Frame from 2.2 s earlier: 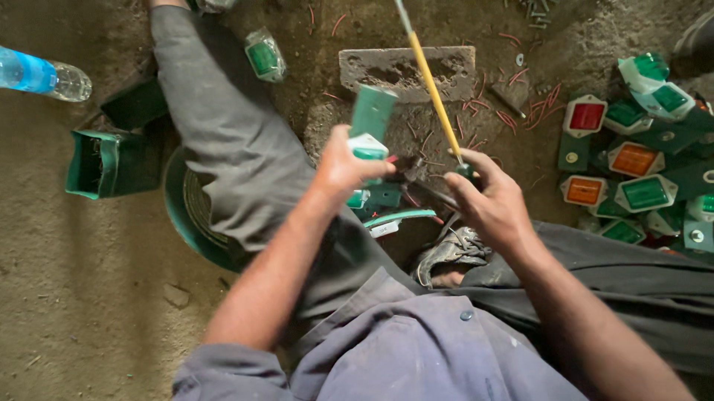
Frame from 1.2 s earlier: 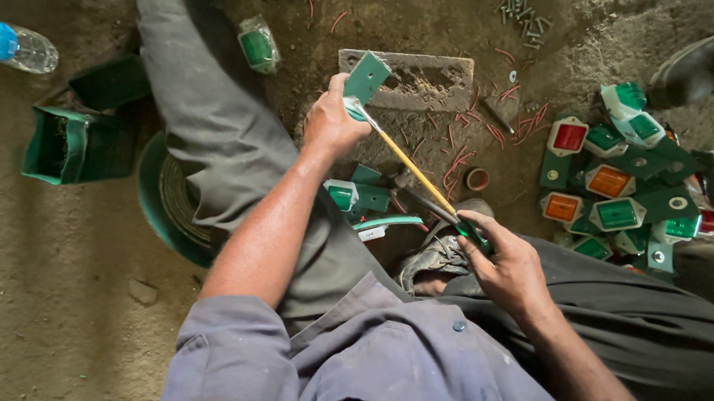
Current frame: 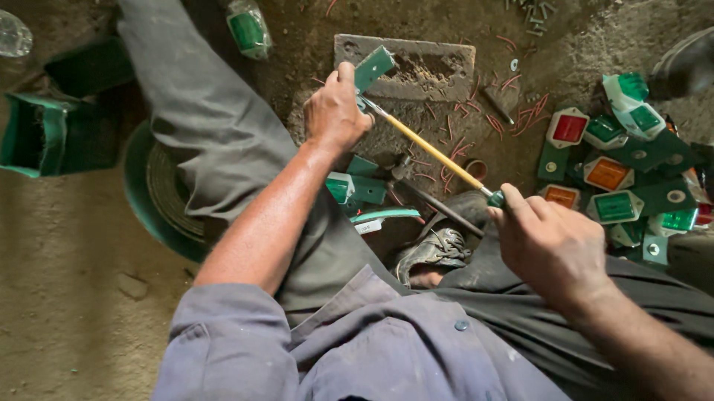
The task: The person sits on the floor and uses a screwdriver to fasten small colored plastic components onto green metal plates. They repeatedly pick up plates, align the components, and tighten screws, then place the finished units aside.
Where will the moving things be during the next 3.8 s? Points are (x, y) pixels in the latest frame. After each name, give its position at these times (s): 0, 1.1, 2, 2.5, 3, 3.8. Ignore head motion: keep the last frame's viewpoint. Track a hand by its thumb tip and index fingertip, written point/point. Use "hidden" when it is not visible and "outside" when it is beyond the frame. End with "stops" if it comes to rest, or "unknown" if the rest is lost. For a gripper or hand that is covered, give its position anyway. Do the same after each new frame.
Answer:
yellow-shafted screwdriver with green handle: (448, 164) (438, 208) (444, 204) (439, 219) (441, 216) (444, 215)
green light on green plate: (366, 80) (376, 144) stops
left hand: (365, 111)/(348, 79) (371, 164)/(362, 152) (369, 164)/(363, 145) (369, 164)/(364, 150) (370, 166)/(368, 143) (369, 168)/(364, 142)
right hand: (496, 214)/(508, 190) (493, 259)/(470, 228) (478, 242)/(488, 226) (471, 240)/(472, 262) (481, 242)/(485, 253) (478, 255)/(474, 231)

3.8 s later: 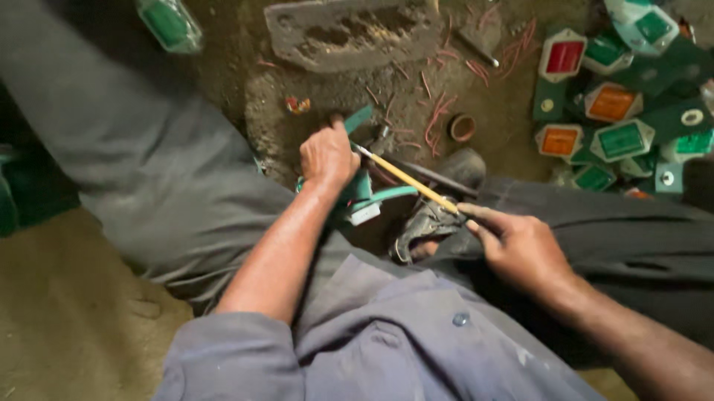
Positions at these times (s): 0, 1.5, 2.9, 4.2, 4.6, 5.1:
yellow-shafted screwdriver with green handle: (424, 189) (423, 190) (438, 177) (407, 145) stops
green light on green plate: (355, 124) (350, 133) (339, 137) (421, 184) stops
left hand: (349, 151)/(337, 125) (353, 156)/(332, 135) (350, 164)/(322, 140) (427, 221)/(414, 177) (425, 220)/(406, 175) (425, 209)/(403, 168)
right hand: (467, 225)/(459, 200) (480, 245)/(454, 209) (476, 220)/(476, 196) (437, 182)/(417, 141) stops

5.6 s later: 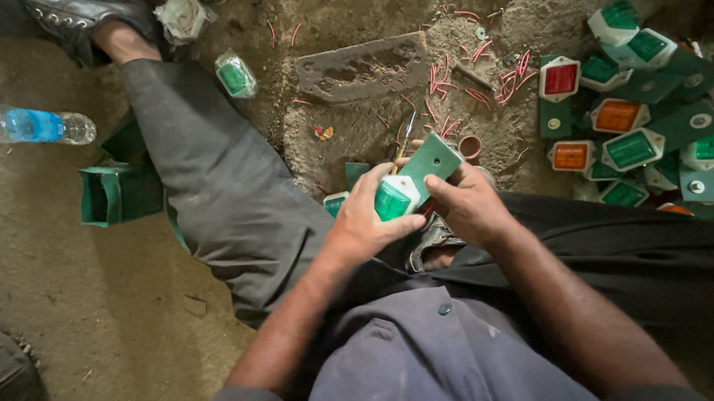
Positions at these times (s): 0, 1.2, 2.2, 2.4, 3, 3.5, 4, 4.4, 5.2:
green light on green plate: (412, 183) (334, 127) (323, 101) (323, 99) (324, 97) (331, 98) (324, 98) stops
metal hammer: hidden (424, 182) (458, 190) (486, 199) (472, 199) (477, 210) (473, 215) (462, 158) (364, 85)
left hand: (418, 222)/(386, 164) (335, 142)/(322, 120) (325, 116)/(311, 96) (327, 113)/(313, 91) (326, 115)/(315, 91) (330, 114)/(318, 91) (325, 115)/(318, 91) (324, 113)/(315, 90) (322, 110)/(315, 96)
right hand: (430, 180)/(418, 150) (420, 191)/(428, 180) (422, 186)/(421, 173) (429, 185)/(429, 171) (424, 184)/(423, 161) (442, 198)/(442, 159) (437, 190)/(441, 160) (437, 149)/(443, 117) (345, 93)/(330, 56)

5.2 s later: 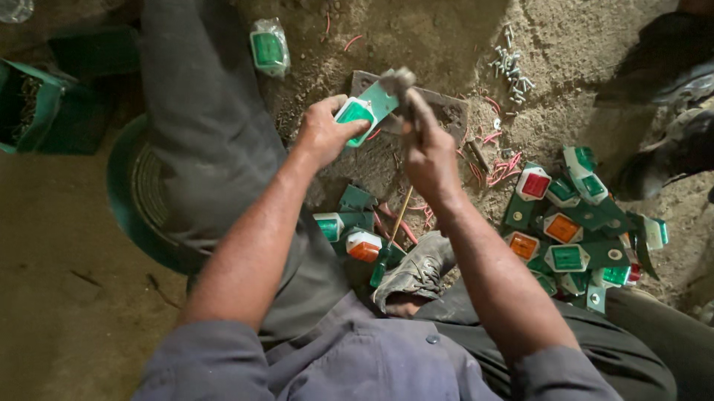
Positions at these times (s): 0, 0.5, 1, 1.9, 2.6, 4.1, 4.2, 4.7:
yellow-shafted screwdriver with green handle: (398, 222) (398, 222) (398, 222) (398, 222) (398, 222) (408, 236) stops
green light on green plate: (366, 111) (361, 113) (362, 108) (358, 112) (347, 113) (353, 156) stops
metal hammer: (416, 125) (409, 124) (422, 120) (417, 229) (428, 223) (452, 203) stops
left hand: (365, 126)/(358, 110) (362, 123)/(356, 109) (359, 119)/(355, 109) (361, 139)/(345, 101) (359, 135)/(343, 105) (353, 175)/(338, 150) (354, 178)/(338, 154) (353, 182)/(336, 157)
right hand: (406, 125)/(413, 88) (401, 123)/(408, 86) (413, 123)/(425, 87) (394, 222)/(399, 198) (417, 214)/(415, 201) (428, 291)/(428, 263) stops

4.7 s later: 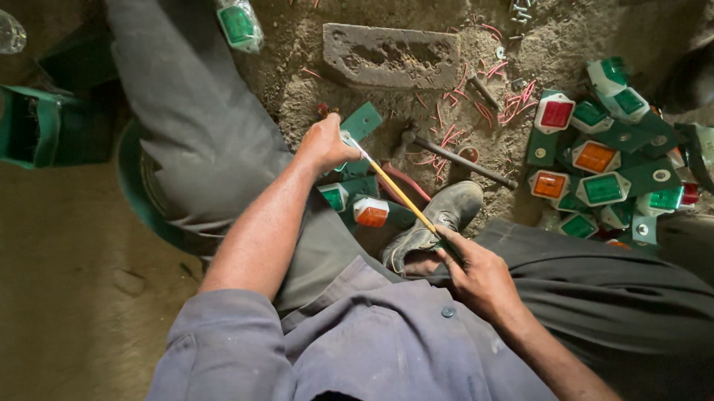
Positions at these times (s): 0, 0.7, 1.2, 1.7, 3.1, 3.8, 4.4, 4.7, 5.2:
left hand: (358, 155)/(337, 132) (357, 153)/(340, 132) (356, 151)/(342, 134) (349, 144)/(343, 134) (343, 149)/(337, 134) stops
right hand: (440, 254)/(439, 225) (439, 257)/(439, 226) (436, 254)/(442, 234) (445, 243)/(451, 220) (443, 226)/(449, 242) (447, 228)/(447, 253) (445, 232)/(453, 246) (442, 225)/(437, 254) (438, 230)/(430, 256)

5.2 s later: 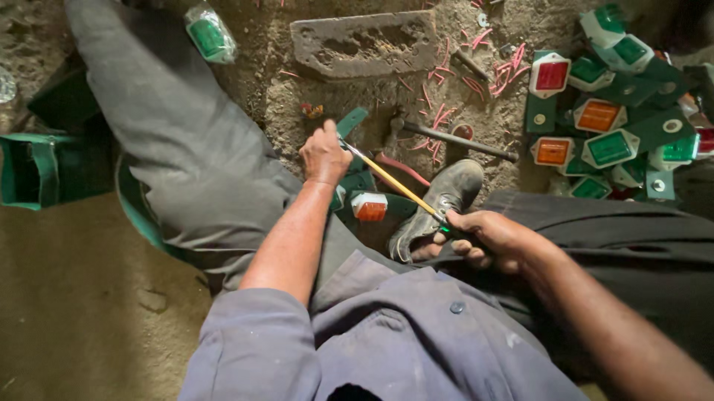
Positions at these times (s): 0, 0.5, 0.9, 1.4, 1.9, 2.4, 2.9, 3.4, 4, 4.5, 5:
left hand: (342, 144)/(332, 130) (343, 144)/(332, 128) (341, 147)/(333, 130) (339, 148)/(330, 130) (337, 145)/(329, 133) (337, 144)/(327, 131) (332, 146)/(325, 143) (331, 142)/(327, 137) stops
right hand: (445, 213)/(440, 241) (447, 206)/(442, 235) (450, 217)/(457, 217) (444, 211)/(448, 235) (441, 213)/(450, 228) (441, 221)/(443, 201) (444, 227)/(433, 200) (441, 213)/(438, 197) (437, 219)/(438, 192) (434, 217)/(431, 200) (429, 213)/(423, 213)

